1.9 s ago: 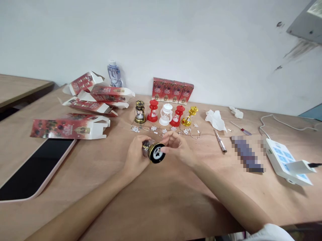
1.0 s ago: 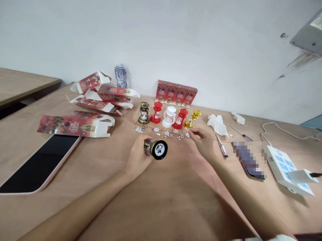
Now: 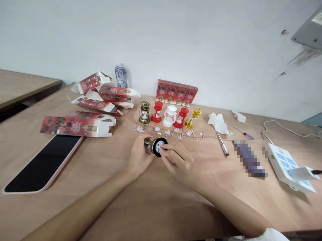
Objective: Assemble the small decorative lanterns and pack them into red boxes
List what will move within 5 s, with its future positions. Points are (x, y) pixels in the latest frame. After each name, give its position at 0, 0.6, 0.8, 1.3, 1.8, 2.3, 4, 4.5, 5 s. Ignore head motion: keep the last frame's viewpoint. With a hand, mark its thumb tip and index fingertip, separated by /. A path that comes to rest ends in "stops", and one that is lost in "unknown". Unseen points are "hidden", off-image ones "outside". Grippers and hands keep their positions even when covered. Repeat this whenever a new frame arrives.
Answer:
bronze and black mini lantern: (155, 146) (156, 151) (157, 153) (160, 152) (160, 151) (155, 149) (156, 152) stops
small white battery cover: (160, 147) (161, 153) (161, 155) (164, 154) (164, 153) (158, 150) (157, 153) stops
left hand: (154, 148)/(151, 138) (158, 152)/(152, 141) (159, 154)/(153, 142) (159, 152)/(159, 143) (159, 152)/(158, 141) (155, 152)/(158, 147) stops
right hand: (164, 153)/(158, 158) (157, 156)/(162, 143) (157, 158)/(162, 145) (186, 136)/(184, 138) (205, 137)/(201, 140) (203, 136)/(201, 138) (204, 134)/(200, 135) (205, 134)/(200, 135) (199, 133)/(197, 134)

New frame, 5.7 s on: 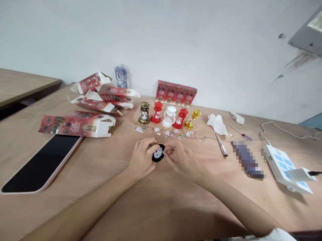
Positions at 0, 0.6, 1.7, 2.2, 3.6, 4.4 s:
bronze and black mini lantern: (156, 152) (157, 154) (159, 156) (155, 157) (161, 150) (163, 154)
small white battery cover: (158, 153) (159, 155) (161, 160) (153, 159) hidden hidden
thin wire lantern handle: (201, 140) (201, 140) (201, 140) (198, 138) (182, 154) (180, 156)
left hand: (153, 154)/(160, 148) (151, 154)/(162, 148) (158, 156)/(165, 153) (162, 159)/(158, 153) (159, 143)/(156, 145) (161, 145)/(157, 145)
right hand: (167, 152)/(163, 150) (168, 153)/(160, 154) (168, 154)/(171, 151) (202, 143)/(196, 137) (185, 149)/(181, 151) (183, 150)/(180, 154)

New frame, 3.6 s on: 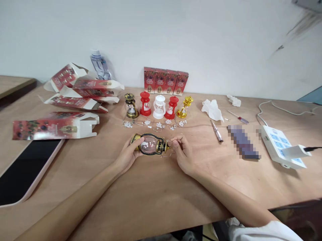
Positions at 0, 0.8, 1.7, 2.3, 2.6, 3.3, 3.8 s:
bronze and black mini lantern: (150, 145) (153, 148) (155, 152) (155, 153) (155, 152) (149, 143) (151, 146)
thin wire lantern handle: (171, 147) (169, 149) (172, 151) (173, 150) (173, 150) (170, 138) (170, 140)
left hand: (146, 138)/(145, 140) (148, 139)/(146, 140) (151, 141)/(148, 143) (150, 146)/(146, 145) stops
right hand: (175, 141)/(172, 143) (173, 143)/(171, 146) (174, 148)/(172, 153) (174, 145)/(172, 150) (173, 145)/(172, 151) (173, 138)/(173, 141) (171, 138)/(170, 142)

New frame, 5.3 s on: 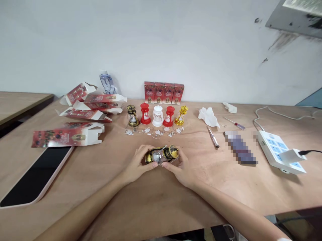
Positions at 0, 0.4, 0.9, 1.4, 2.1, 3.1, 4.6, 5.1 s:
bronze and black mini lantern: (162, 155) (167, 151) (181, 139) stops
red cardboard lantern box: (67, 137) (67, 137) (67, 137) (142, 148) (144, 144) (140, 147) (143, 151) (143, 151)
left hand: (159, 163)/(157, 152) (155, 163)/(153, 145) (87, 137)/(94, 126) (145, 159)/(144, 148) (151, 161)/(160, 155) (147, 163)/(160, 166) (156, 168)/(156, 165) (153, 166)/(154, 172)
right hand: (162, 163)/(167, 151) (162, 158)/(167, 145) (181, 147)/(197, 134) (159, 175)/(156, 164) (164, 162)/(161, 150) (166, 166)/(158, 159) (168, 171)/(165, 155) (170, 170)/(166, 155)

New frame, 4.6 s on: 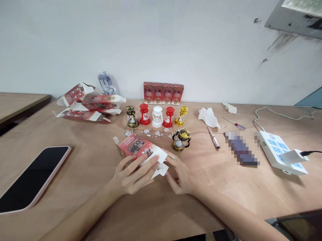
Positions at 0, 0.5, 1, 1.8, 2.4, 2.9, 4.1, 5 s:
red cardboard lantern box: (142, 153) (142, 153) (142, 154) (139, 158) (136, 160) (134, 160) (143, 163) (161, 143)
left hand: (156, 170)/(156, 168) (153, 169)/(154, 175) (154, 169)/(155, 171) (155, 171)/(152, 178) (156, 174)/(154, 181) (151, 174)/(153, 180) (151, 176)/(154, 161) (152, 173)/(160, 161)
right hand: (168, 173)/(165, 157) (170, 172)/(167, 157) (168, 173)/(164, 161) (166, 172)/(158, 173) (173, 161)/(168, 160) (161, 178)/(156, 167) (163, 169)/(168, 163) (162, 174)/(158, 170)

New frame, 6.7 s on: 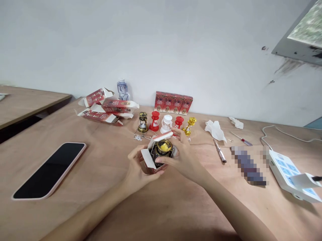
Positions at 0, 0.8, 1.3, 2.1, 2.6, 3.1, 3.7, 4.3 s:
bronze and black mini lantern: (164, 151) (164, 168) (163, 167) hidden hidden hidden hidden hidden
red cardboard lantern box: (158, 157) (166, 161) (164, 166) (175, 156) (208, 106) (194, 106) stops
left hand: (160, 170)/(147, 150) (161, 179)/(164, 162) (163, 176)/(162, 155) (164, 183)/(160, 149) (161, 178)/(166, 169) (160, 180)/(166, 169) (160, 179)/(166, 169) (160, 173)/(163, 154)
right hand: (154, 159)/(160, 141) (172, 157)/(163, 142) (166, 168)/(154, 146) (185, 163)/(176, 136) (211, 104)/(216, 98) (188, 111)/(194, 106) (193, 106)/(200, 104) unknown

